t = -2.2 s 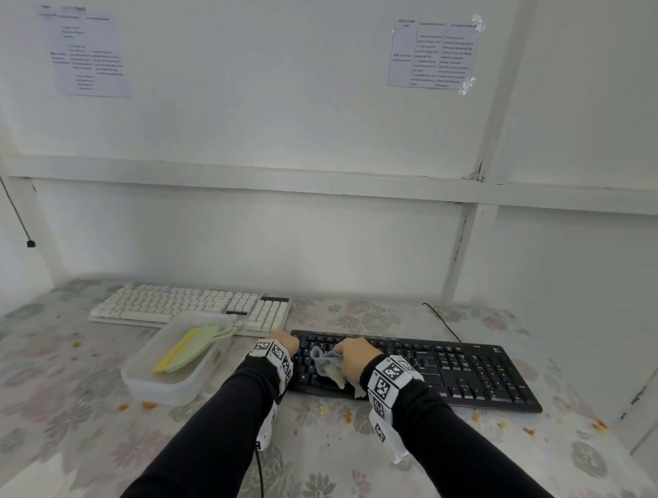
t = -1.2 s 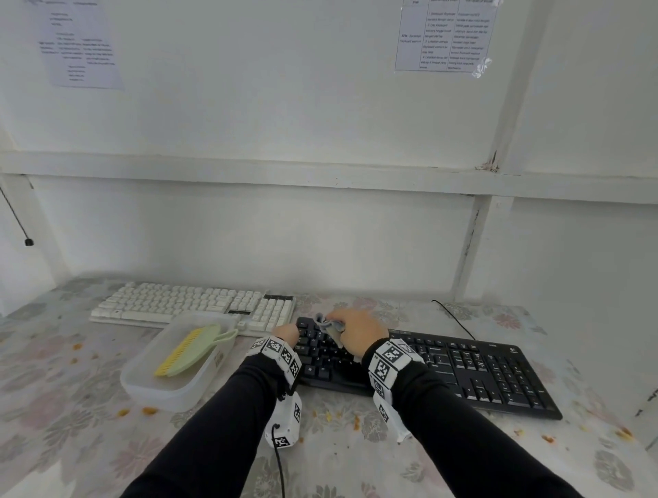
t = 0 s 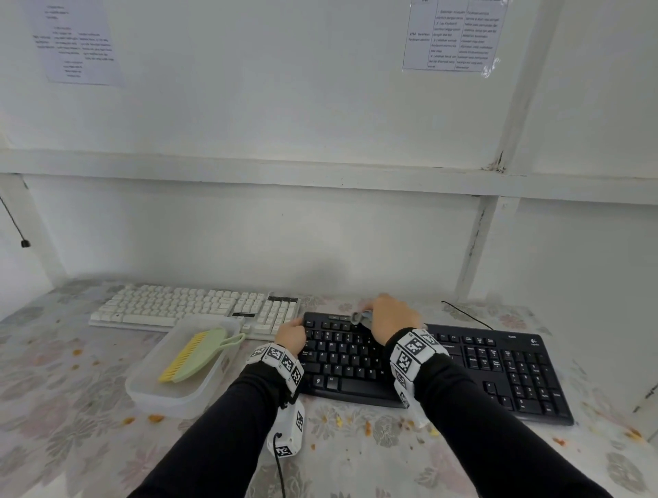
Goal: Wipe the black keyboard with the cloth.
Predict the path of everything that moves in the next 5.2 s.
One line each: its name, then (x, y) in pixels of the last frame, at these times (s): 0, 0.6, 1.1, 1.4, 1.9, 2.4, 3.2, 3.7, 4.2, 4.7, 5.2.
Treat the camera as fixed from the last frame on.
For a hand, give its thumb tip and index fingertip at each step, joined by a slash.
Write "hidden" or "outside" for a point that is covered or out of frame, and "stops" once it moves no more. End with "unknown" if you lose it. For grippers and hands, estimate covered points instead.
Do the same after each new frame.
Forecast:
black keyboard: (428, 366) (427, 366) (423, 363) (420, 365) (418, 365) (416, 365) (415, 364) (414, 363) (412, 362) stops
crumpled grey cloth: (361, 319) (358, 321) (370, 324) (426, 330) (410, 331) (492, 336) (508, 335) (528, 338) (558, 352) (541, 342) (545, 365)
right hand: (368, 318)/(363, 316) (363, 311)/(356, 316) (385, 321)/(368, 323) (432, 322)/(417, 326) (418, 330)/(405, 326) (506, 340)/(492, 336) (519, 341)/(513, 331) (533, 346)/(528, 344) (562, 364)/(563, 373) (551, 350)/(547, 345) (554, 377)/(554, 380)

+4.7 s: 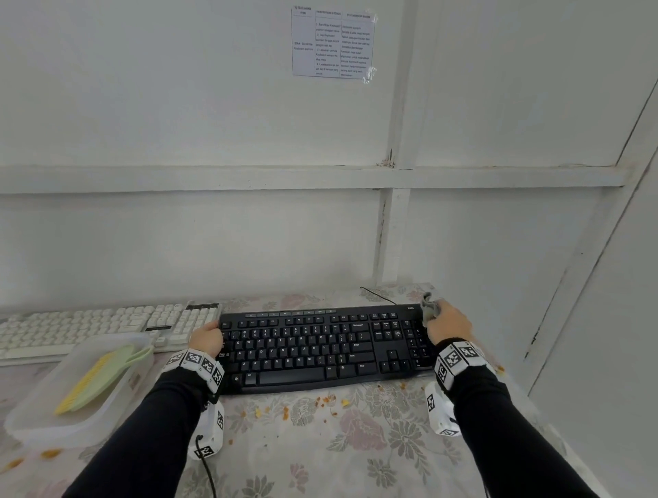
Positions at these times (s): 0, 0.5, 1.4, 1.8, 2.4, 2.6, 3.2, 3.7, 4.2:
crumpled grey cloth: (429, 309) (433, 328) (417, 323) (421, 341) (403, 323) (405, 336) (414, 336) (423, 341) (433, 318)
right hand: (435, 314)/(434, 310) (440, 336)/(442, 339) (423, 329)/(425, 327) (425, 345)/(428, 350) (405, 323)/(410, 326) (406, 334)/(414, 342) (415, 339)/(418, 345) (426, 333)/(429, 345) (434, 313)/(437, 310)

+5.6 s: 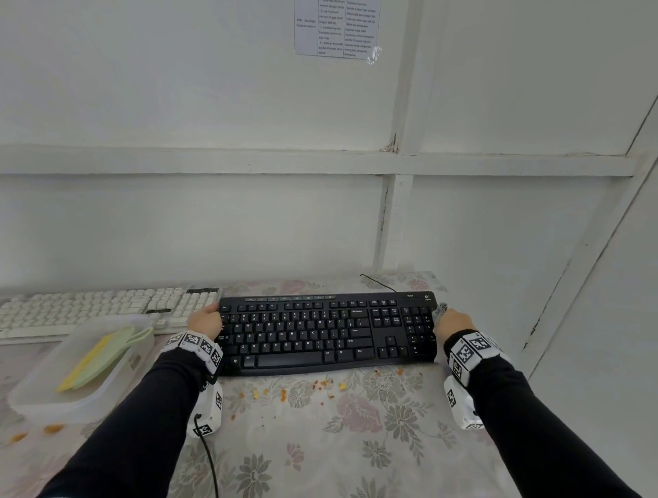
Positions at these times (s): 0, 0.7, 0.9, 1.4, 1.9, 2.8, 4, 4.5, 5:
crumpled grey cloth: (440, 316) (376, 303) (379, 315) (377, 332) (365, 320) (304, 316) (281, 339) (289, 341) (267, 310)
right hand: (440, 317)/(445, 323) (379, 303)/(384, 295) (380, 310)/(387, 304) (375, 329)/(386, 320) (365, 313)/(371, 312) (312, 322)/(304, 317) (292, 342)/(282, 337) (296, 342)/(290, 335) (285, 308)/(277, 303)

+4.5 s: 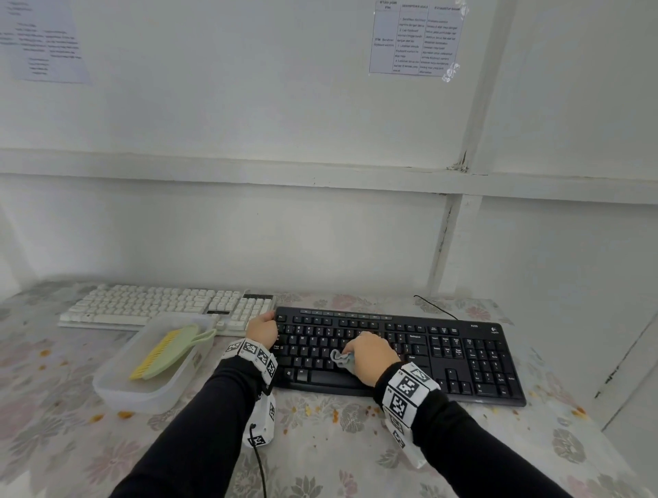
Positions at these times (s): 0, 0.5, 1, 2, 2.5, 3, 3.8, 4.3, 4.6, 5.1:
crumpled grey cloth: (342, 359) (322, 325) (288, 324) (284, 326) (283, 359) (274, 350) (268, 367) (288, 355) (291, 360) (307, 405)
right hand: (350, 362)/(343, 353) (341, 325)/(332, 318) (309, 327)/(299, 316) (305, 346)/(290, 321) (293, 379)/(292, 358) (285, 367)/(282, 346) (278, 368)/(270, 362) (301, 364)/(288, 357) (305, 357)/(292, 350) (320, 397)/(300, 391)

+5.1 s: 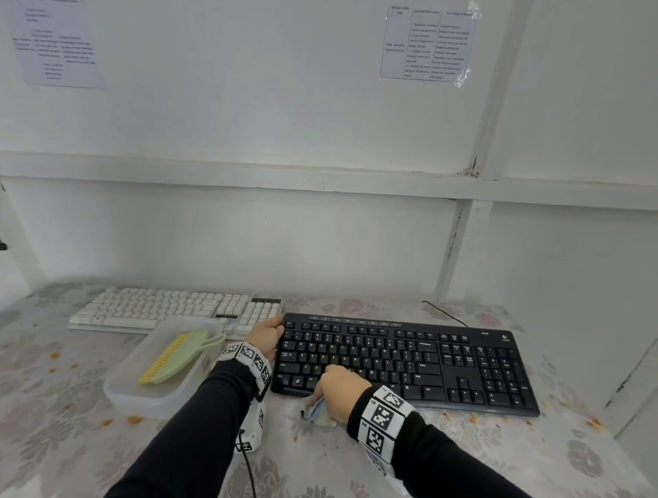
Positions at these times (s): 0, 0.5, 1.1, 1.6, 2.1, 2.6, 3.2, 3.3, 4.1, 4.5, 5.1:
crumpled grey cloth: (317, 412) (300, 402) (381, 404) (290, 374) (294, 372) (301, 374) (300, 399) (307, 411) (329, 378) (351, 364) (357, 371)
right hand: (330, 404)/(309, 398) (307, 405)/(298, 395) (395, 402)/(374, 397) (305, 378)/(302, 371) (312, 386)/(303, 374) (317, 383)/(304, 371) (316, 403)/(300, 392) (318, 410)/(307, 398) (338, 386)/(330, 377) (359, 377)/(341, 363) (369, 376)/(351, 364)

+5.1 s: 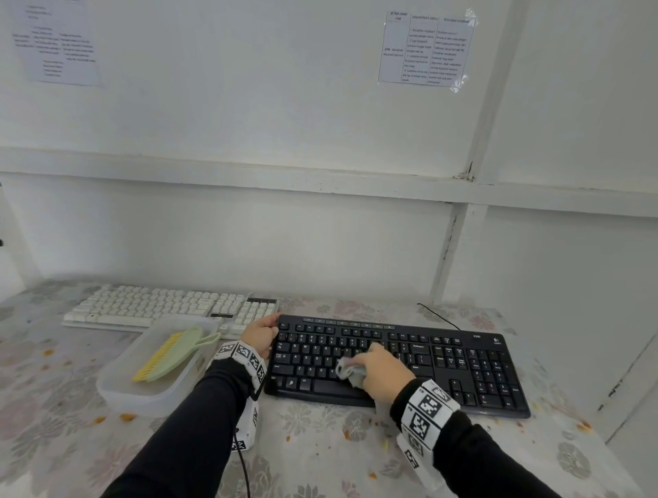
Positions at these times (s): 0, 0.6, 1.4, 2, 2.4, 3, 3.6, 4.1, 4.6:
crumpled grey cloth: (351, 372) (354, 355) (348, 369) (349, 351) (342, 396) (324, 380) (348, 389) (294, 401) (396, 407)
right hand: (362, 377)/(345, 364) (363, 361)/(351, 339) (356, 369)/(338, 368) (359, 358)/(342, 352) (351, 393)/(335, 390) (331, 384)/(317, 375) (355, 393)/(339, 388) (301, 405)/(283, 393) (389, 406)/(376, 404)

